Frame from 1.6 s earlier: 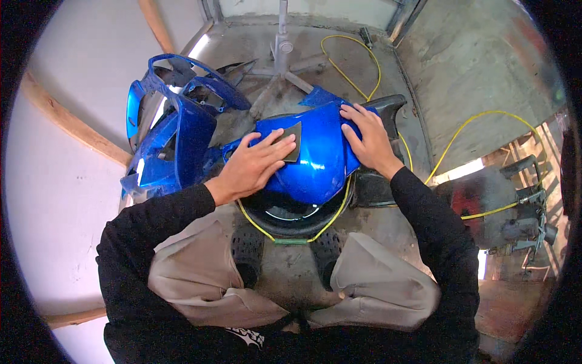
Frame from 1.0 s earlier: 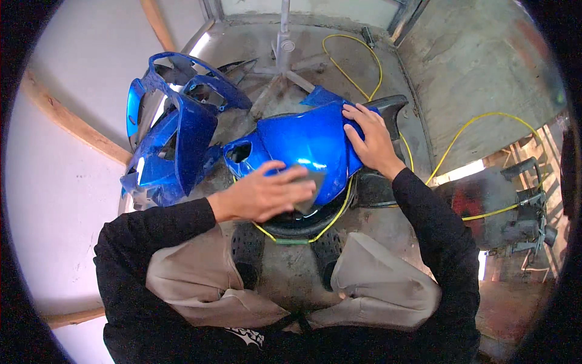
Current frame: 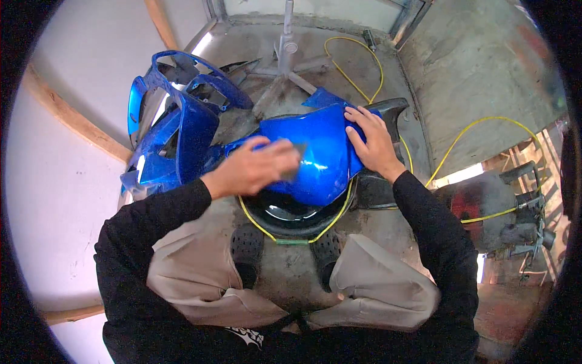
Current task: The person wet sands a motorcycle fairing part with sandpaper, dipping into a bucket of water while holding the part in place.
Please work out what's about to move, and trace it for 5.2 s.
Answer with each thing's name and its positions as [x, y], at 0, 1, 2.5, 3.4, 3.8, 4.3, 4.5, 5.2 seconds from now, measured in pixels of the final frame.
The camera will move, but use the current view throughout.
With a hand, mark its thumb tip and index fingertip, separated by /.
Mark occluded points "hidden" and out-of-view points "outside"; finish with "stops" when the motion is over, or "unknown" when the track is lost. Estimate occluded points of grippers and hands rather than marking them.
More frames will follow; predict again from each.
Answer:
dark sandpaper sheet: [294, 161] [285, 124] [311, 193] [305, 186] [312, 195] [305, 173] [311, 198] [282, 140]
left hand: [277, 170]/[295, 154] [285, 152]/[298, 129] [287, 198]/[310, 187] [282, 194]/[305, 180] [285, 205]/[309, 194] [290, 193]/[311, 178] [284, 202]/[307, 190] [275, 166]/[290, 147]

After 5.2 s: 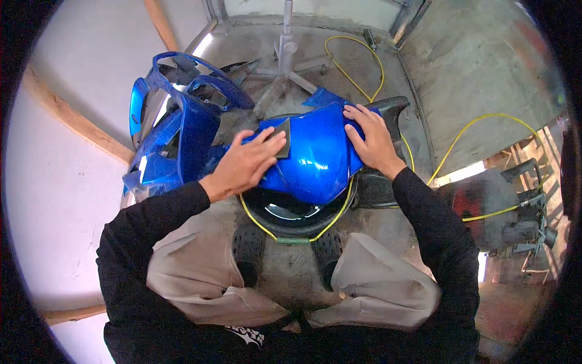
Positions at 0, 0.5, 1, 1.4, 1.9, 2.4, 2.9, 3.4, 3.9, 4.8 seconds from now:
dark sandpaper sheet: [282, 139] [282, 139] [285, 139] [277, 131] [298, 148] [314, 171] [316, 198] [315, 194] [320, 152] [332, 153]
glossy blue motorcycle handlebar fairing: [313, 152] [313, 152] [313, 152] [312, 152] [314, 153] [313, 149] [312, 153] [312, 151] [314, 155] [318, 166]
left hand: [276, 165]/[289, 146] [275, 166]/[289, 143] [278, 164]/[291, 142] [274, 151]/[285, 130] [286, 169]/[302, 148] [293, 181]/[312, 165] [292, 204]/[315, 196] [291, 204]/[315, 197] [303, 177]/[323, 164] [319, 176]/[337, 163]
right hand: [348, 126]/[348, 109] [348, 126]/[348, 108] [348, 126]/[348, 111] [348, 126]/[348, 112] [348, 127]/[348, 111] [349, 127]/[348, 111] [349, 128]/[348, 111] [348, 126]/[348, 108] [351, 135]/[351, 117] [360, 136]/[352, 121]

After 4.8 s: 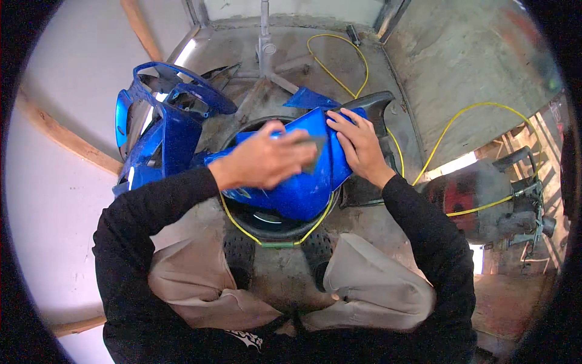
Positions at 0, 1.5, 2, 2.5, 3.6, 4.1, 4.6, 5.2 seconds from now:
dark sandpaper sheet: [311, 154] [317, 164] [309, 140] [308, 139] [314, 184] [316, 192] [316, 187] [282, 213]
glossy blue motorcycle handlebar fairing: [298, 167] [298, 162] [298, 165] [297, 164] [294, 157] stops
left hand: [299, 178]/[316, 164] [298, 178]/[319, 165] [294, 164]/[313, 149] [292, 164]/[310, 147] [292, 193]/[311, 181] [294, 195]/[315, 186] [293, 195]/[304, 186] [271, 216]/[267, 209]
right hand: [340, 134]/[331, 120] [343, 128]/[331, 117] [343, 127]/[331, 117] [341, 127]/[330, 116] [341, 126]/[331, 115] [340, 126]/[331, 115] [340, 125]/[330, 114] [319, 118]/[326, 104]

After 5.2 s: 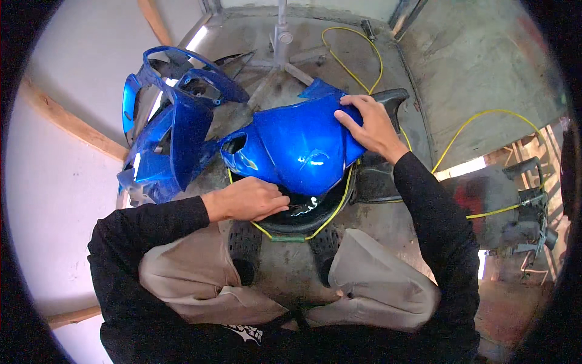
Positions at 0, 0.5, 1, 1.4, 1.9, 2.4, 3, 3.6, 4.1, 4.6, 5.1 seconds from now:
dark sandpaper sheet: [294, 207] [292, 207] hidden hidden hidden hidden [300, 192] [297, 132] [303, 131] [298, 114] [309, 133]
glossy blue motorcycle handlebar fairing: [307, 147] [308, 155] [314, 158] [320, 149] [323, 147] [324, 148] [317, 151] [309, 158] [311, 158] [307, 152] [308, 149]
left hand: [282, 209]/[279, 202] [281, 209]/[273, 204] [269, 199]/[264, 197] [281, 186]/[290, 176] [280, 181]/[289, 173] [275, 181]/[285, 174] [288, 187]/[302, 183] [289, 129]/[301, 121] [302, 133]/[308, 124] [299, 119]/[306, 113] [285, 135]/[313, 120]
right hand: [337, 111]/[344, 98] [319, 122]/[335, 105] [324, 136]/[351, 119] [334, 117]/[360, 106] [338, 114]/[361, 106] [337, 116]/[361, 109] [327, 113]/[354, 110] [315, 101]/[328, 103] [333, 98]/[341, 100] [344, 113]/[349, 101] [345, 121]/[344, 101]

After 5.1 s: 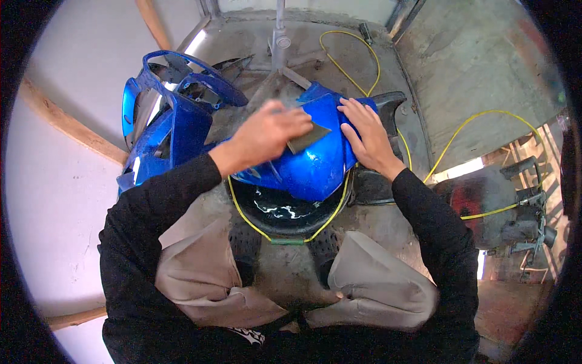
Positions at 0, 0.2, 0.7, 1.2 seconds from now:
dark sandpaper sheet: [307, 136] [314, 185] [304, 136] [315, 180]
left hand: [284, 139]/[311, 124] [288, 174]/[324, 156] [295, 155]/[316, 132] [297, 183]/[325, 166]

